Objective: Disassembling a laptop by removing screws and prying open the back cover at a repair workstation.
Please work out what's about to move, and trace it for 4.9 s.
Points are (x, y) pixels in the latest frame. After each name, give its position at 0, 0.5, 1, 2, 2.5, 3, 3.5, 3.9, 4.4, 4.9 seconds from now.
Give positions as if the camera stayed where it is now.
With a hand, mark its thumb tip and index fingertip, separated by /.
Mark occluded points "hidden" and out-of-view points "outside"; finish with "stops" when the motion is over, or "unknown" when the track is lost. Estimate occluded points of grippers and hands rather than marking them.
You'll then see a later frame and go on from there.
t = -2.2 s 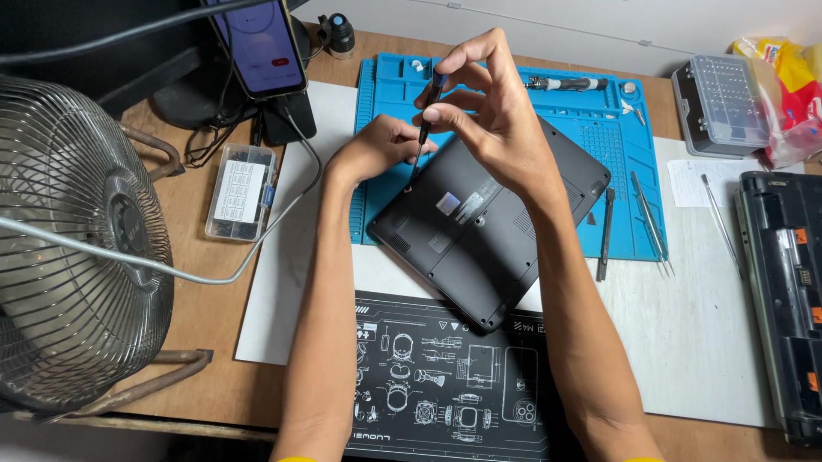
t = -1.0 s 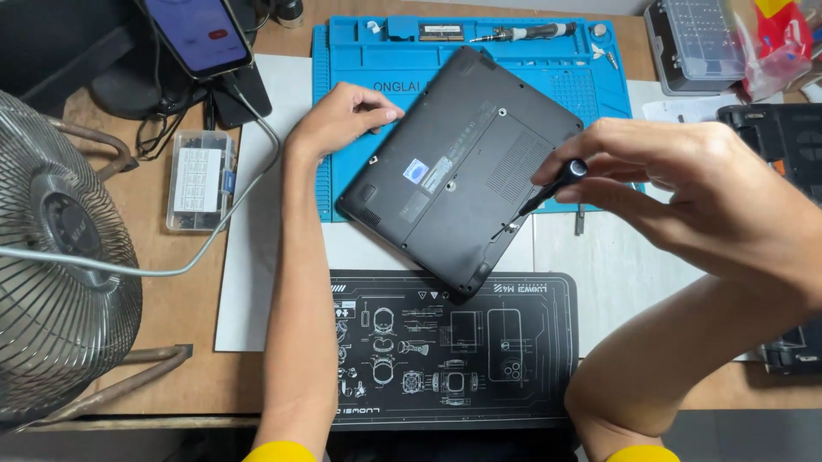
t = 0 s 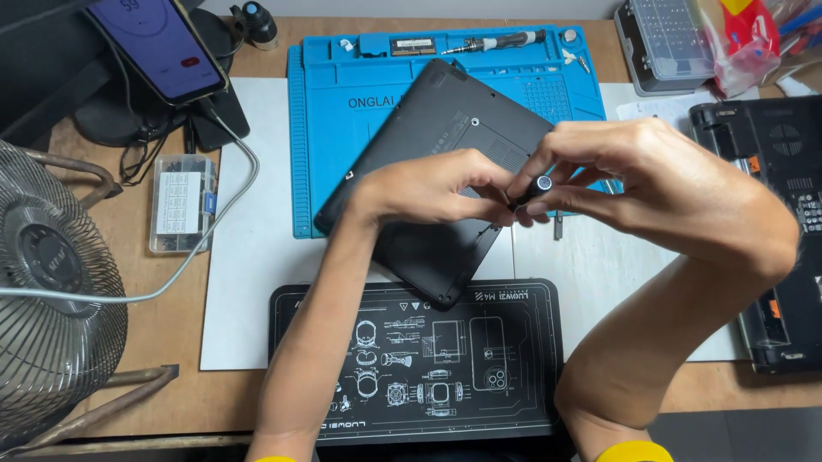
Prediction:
black precision screwdriver with blue cap: (523, 199) (529, 192) (522, 210) (522, 198) (515, 192) (525, 160) (585, 78) (598, 63) (519, 65) (407, 92)
left hand: (514, 218)/(534, 226) (514, 212)/(530, 222) (516, 221)/(528, 228) (518, 219)/(518, 226) (513, 222)/(507, 219) (482, 240)/(496, 203) (473, 165)/(469, 166) (475, 157)/(469, 161) (470, 149)/(483, 117) (413, 121)/(414, 113)
right hand: (539, 205)/(525, 193) (526, 215)/(524, 198) (551, 221)/(515, 210) (542, 211)/(506, 195) (534, 205)/(500, 194) (536, 160)/(508, 111) (626, 36)/outside (656, 6)/outside (544, 18)/outside (403, 75)/(453, 32)

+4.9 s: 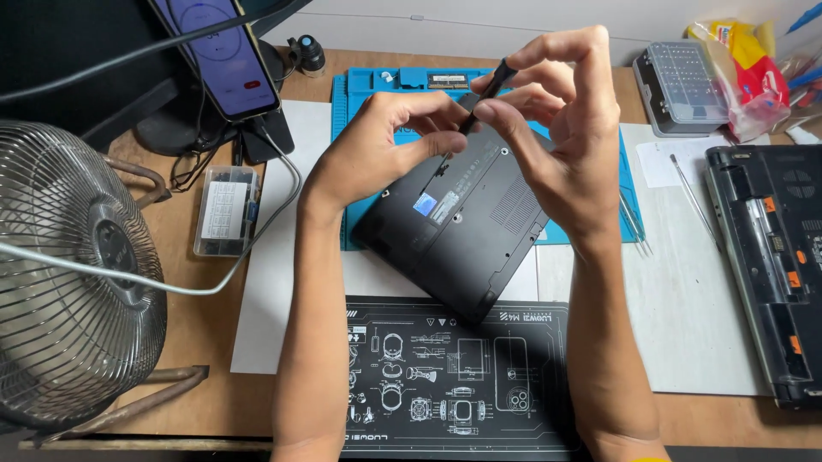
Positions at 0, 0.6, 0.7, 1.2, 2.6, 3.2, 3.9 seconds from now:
black precision screwdriver with blue cap: (473, 118) (407, 112) (407, 111) (405, 114) (383, 135) stops
left hand: (471, 143)/(470, 137) (413, 127)/(418, 121) (412, 129)/(416, 122) (406, 131)/(410, 127) (388, 154)/(395, 141) (395, 156)/(389, 137) (394, 152)/(399, 131)
right hand: (476, 103)/(527, 70) (407, 76)/(426, 51) (408, 78)/(426, 53) (409, 91)/(419, 66) (373, 120)/(392, 98) (367, 121)/(383, 101) (374, 120)/(384, 97)

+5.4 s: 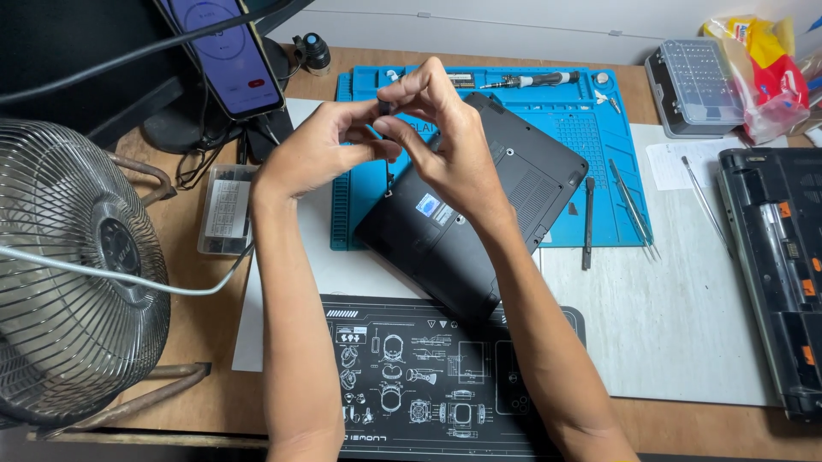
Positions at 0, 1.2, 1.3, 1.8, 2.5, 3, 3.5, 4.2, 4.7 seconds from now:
black precision screwdriver with blue cap: (387, 133) (482, 144) (481, 149) (484, 152) (455, 213) (424, 249) (433, 241) (431, 234) (443, 249)
left hand: (394, 148)/(403, 139) (482, 175)/(478, 177) (482, 176)/(473, 180) (478, 176)/(476, 183) (442, 241)/(451, 240) (415, 271)/(423, 259) (431, 261)/(435, 254) (428, 252)/(435, 248) (436, 260)/(444, 266)
right hand: (377, 123)/(390, 100) (483, 114)/(514, 84) (485, 121)/(516, 92) (487, 123)/(513, 106) (467, 212)/(480, 174) (440, 264)/(443, 221) (435, 257)/(429, 222) (435, 242)/(439, 214) (482, 257)/(470, 218)

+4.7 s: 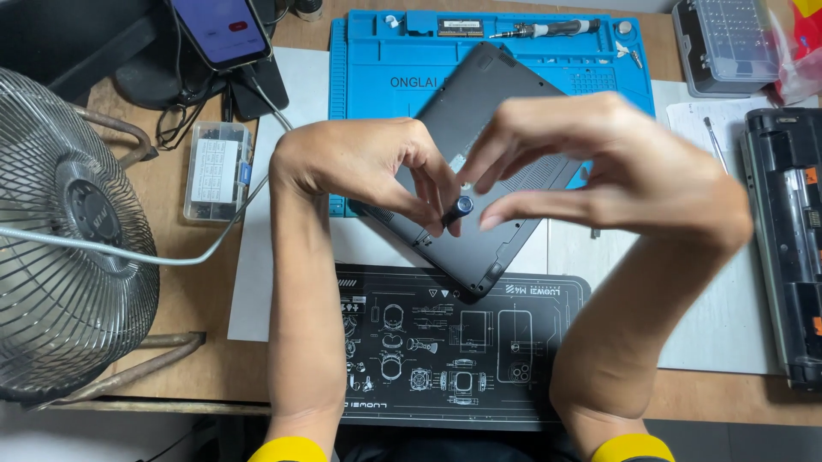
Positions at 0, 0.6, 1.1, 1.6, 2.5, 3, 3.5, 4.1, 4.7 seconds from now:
black precision screwdriver with blue cap: (450, 218) (444, 213) (541, 122) (712, 85) (674, 73) (455, 201) (440, 204) (438, 200) (430, 229)
left hand: (442, 231)/(450, 237) (440, 221)/(453, 230) (543, 150)/(537, 145) (421, 53)/(430, 39) (414, 43)/(424, 33) (425, 192)/(447, 186) (414, 198)/(427, 201) (431, 225)/(445, 224) (424, 225)/(419, 234)
right hand: (496, 228)/(484, 184) (705, 65)/(717, 42) (518, 144)/(525, 113) (759, 39)/(775, 46) (679, 35)/(699, 52) (461, 204)/(445, 196) (443, 209)/(427, 208) (427, 229)/(444, 206) (454, 230)/(415, 238)

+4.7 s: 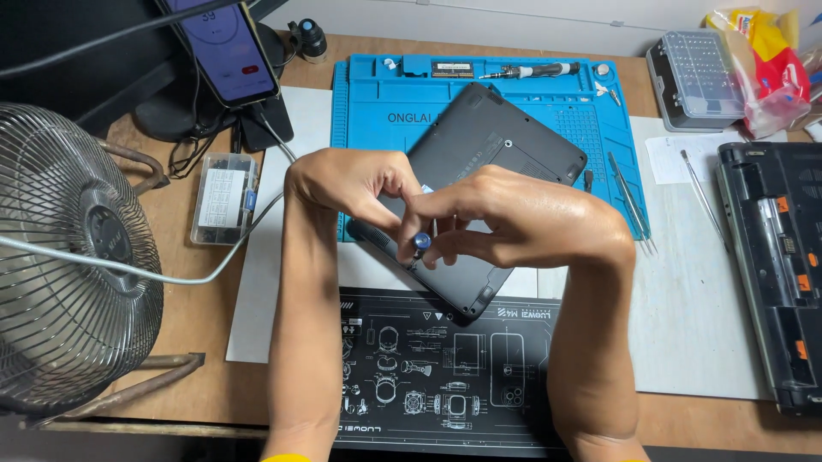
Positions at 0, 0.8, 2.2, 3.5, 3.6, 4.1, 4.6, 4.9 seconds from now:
black precision screwdriver with blue cap: (419, 250) (424, 225) (418, 235) (488, 149) (550, 96) (596, 79) (595, 77) (590, 86)
left hand: (414, 247)/(410, 255) (414, 251)/(427, 248) (408, 242)/(398, 243) (401, 191)/(458, 152) (416, 173)/(457, 136) (468, 166)/(474, 163) (468, 151)/(472, 159) (467, 154)/(469, 159)
right hand: (441, 251)/(404, 258) (417, 250)/(383, 241) (420, 255)/(406, 241) (515, 135)/(527, 105) (600, 69)/(648, 2) (701, 27)/outside (669, 29)/outside (637, 40)/outside

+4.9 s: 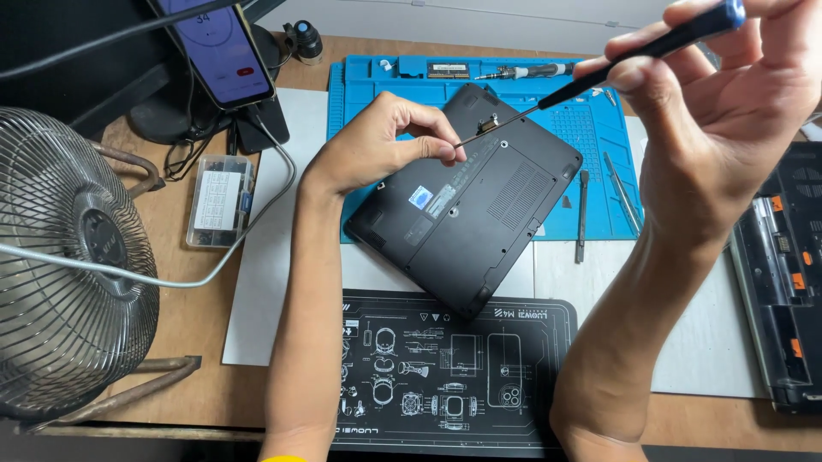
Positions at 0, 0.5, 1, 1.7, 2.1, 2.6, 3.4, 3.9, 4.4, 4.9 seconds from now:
black precision screwdriver with blue cap: (578, 86) (612, 68) (668, 84) (636, 100) (643, 96) (639, 100) (623, 86) (606, 86) stops
left hand: (460, 154)/(461, 160) (463, 156)/(482, 108) (459, 154)/(477, 113) (452, 150)/(471, 113) (449, 148)/(468, 112) (446, 148)/(465, 113) (507, 139)/(516, 127) (530, 142)/(527, 145) (524, 131)/(518, 136) (525, 129)/(523, 133)
right hand: (624, 40)/outside (696, 14)/(724, 11) (689, 51)/(745, 27) (651, 63)/(700, 48) (668, 71)/(706, 53) (661, 69)/(700, 56) (668, 51)/(746, 16) (636, 57)/(720, 25) (625, 61)/(711, 33) (631, 55)/(716, 31)

